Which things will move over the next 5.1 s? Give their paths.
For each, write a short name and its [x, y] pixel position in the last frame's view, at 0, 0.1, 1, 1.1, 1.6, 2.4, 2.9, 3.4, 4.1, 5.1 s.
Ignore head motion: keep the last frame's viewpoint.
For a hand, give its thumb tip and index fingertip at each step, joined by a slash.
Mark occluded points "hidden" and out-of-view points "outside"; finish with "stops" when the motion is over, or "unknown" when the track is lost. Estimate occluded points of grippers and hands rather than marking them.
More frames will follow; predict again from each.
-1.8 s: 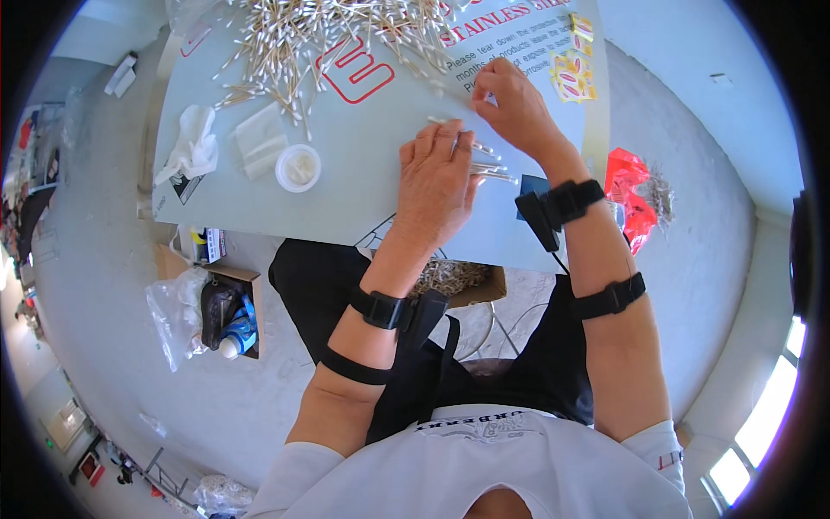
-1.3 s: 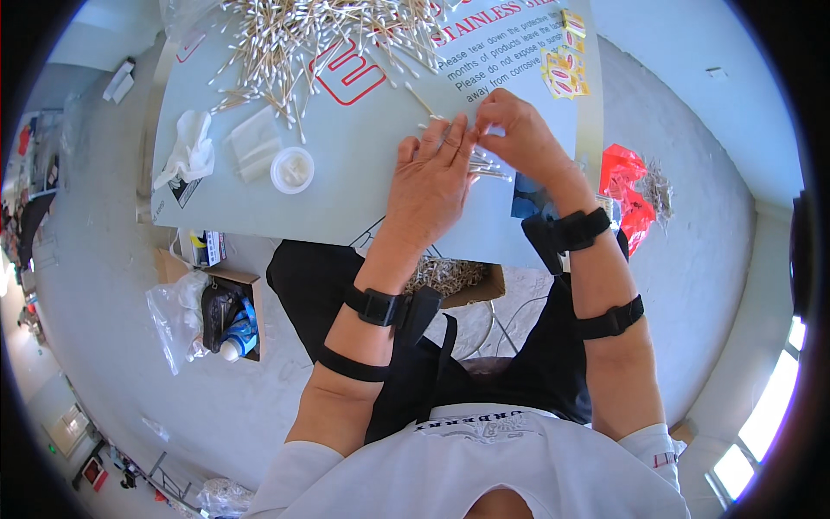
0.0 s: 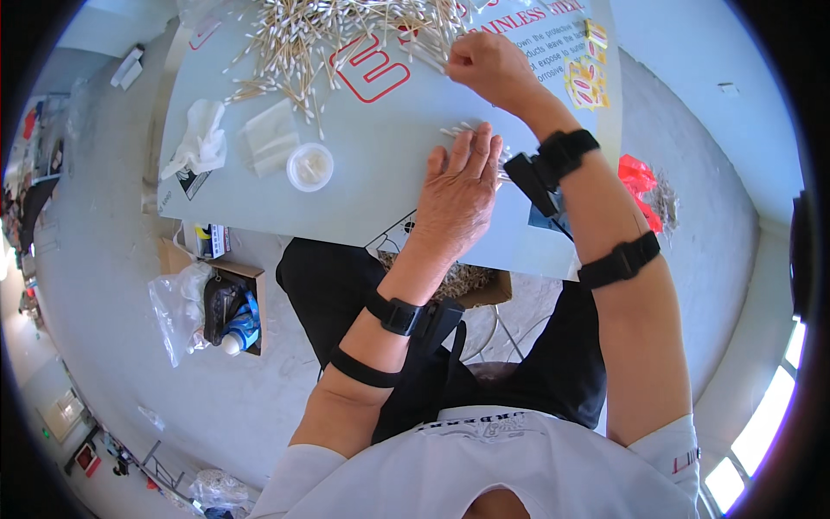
small bunch of wooden cotton swabs: [497, 162] [500, 164] [504, 173] [505, 173] [490, 151] [512, 162] [515, 162] [518, 169] [522, 178] [517, 182]
left hand: [486, 184]/[493, 145] [482, 183]/[489, 141] [492, 200]/[499, 155] [508, 194]/[498, 141] [451, 130]/[430, 91] [490, 143]/[498, 126] [510, 144]/[517, 108] [519, 193]/[512, 135] [505, 166]/[509, 148] [501, 128]/[503, 124]
right hand: [453, 68]/[464, 67] [471, 91]/[483, 88] [499, 145]/[504, 139] [505, 148]/[506, 142] [539, 132]/[539, 110] [543, 167]/[545, 148] [518, 192]/[527, 177] [550, 203]/[561, 174] [547, 181]/[554, 169] [523, 211]/[535, 196]

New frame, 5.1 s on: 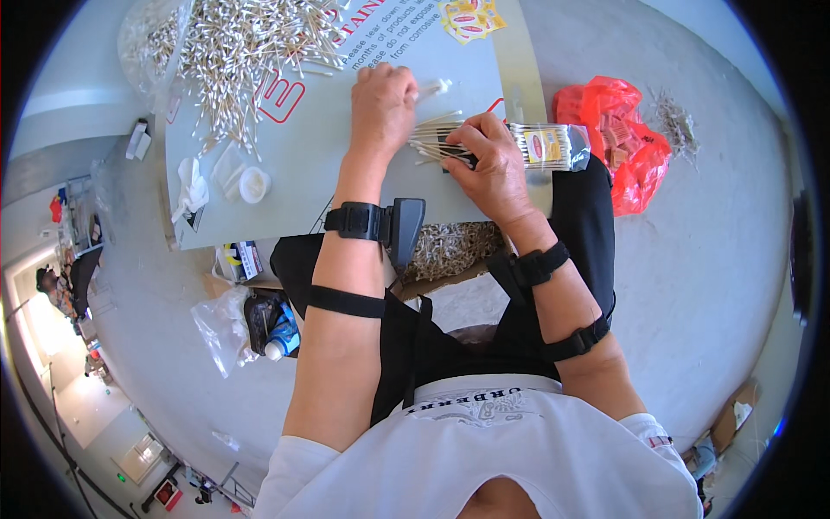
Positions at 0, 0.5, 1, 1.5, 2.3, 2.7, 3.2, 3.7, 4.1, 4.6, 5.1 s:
small bunch of wooden cotton swabs: [436, 138] [435, 131] [436, 132] [438, 135] [432, 132] [432, 132] [433, 135] [434, 135] [435, 133] [450, 147] [447, 148]
left hand: [412, 94]/[410, 90] [400, 109]/[406, 96] [427, 174]/[430, 155] [433, 185]/[431, 171] [406, 130]/[410, 122] [406, 122]/[408, 112] [406, 125]/[408, 120] [406, 125]/[408, 119] [398, 107]/[394, 95] [414, 107]/[419, 90] [389, 114]/[394, 92]
right hand: [452, 163]/[455, 143] [460, 159]/[463, 153] [462, 168]/[465, 162] [474, 174]/[472, 151] [451, 120]/[450, 118] [451, 126]/[453, 124] [450, 110]/[451, 106] [449, 110]/[450, 105] [453, 98]/[447, 93] [473, 109]/[464, 92] [495, 110]/[488, 89]

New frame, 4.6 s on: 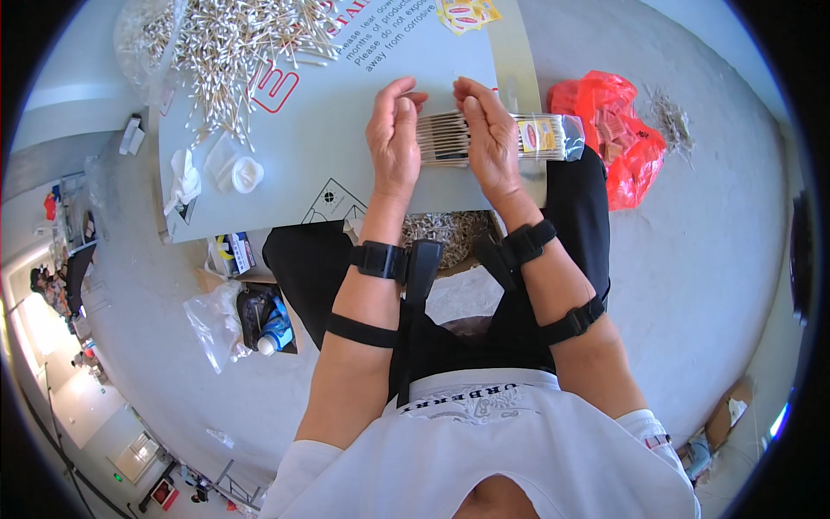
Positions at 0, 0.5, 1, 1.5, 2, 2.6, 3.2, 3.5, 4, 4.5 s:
left hand: [407, 96]/[413, 80] [382, 103]/[387, 83] [445, 149]/[412, 94] [443, 133]/[410, 90] [415, 122]/[398, 85] [458, 186]/[434, 127] [423, 108]/[407, 79] [437, 138]/[402, 91] unknown
right hand: [466, 99]/[458, 83] [488, 100]/[482, 80] [513, 102]/[497, 81] [494, 100]/[481, 78] [489, 102]/[486, 78] [495, 136]/[494, 110] [478, 112]/[476, 89] [493, 124]/[497, 103] [481, 161]/[481, 151] [479, 158]/[480, 150]

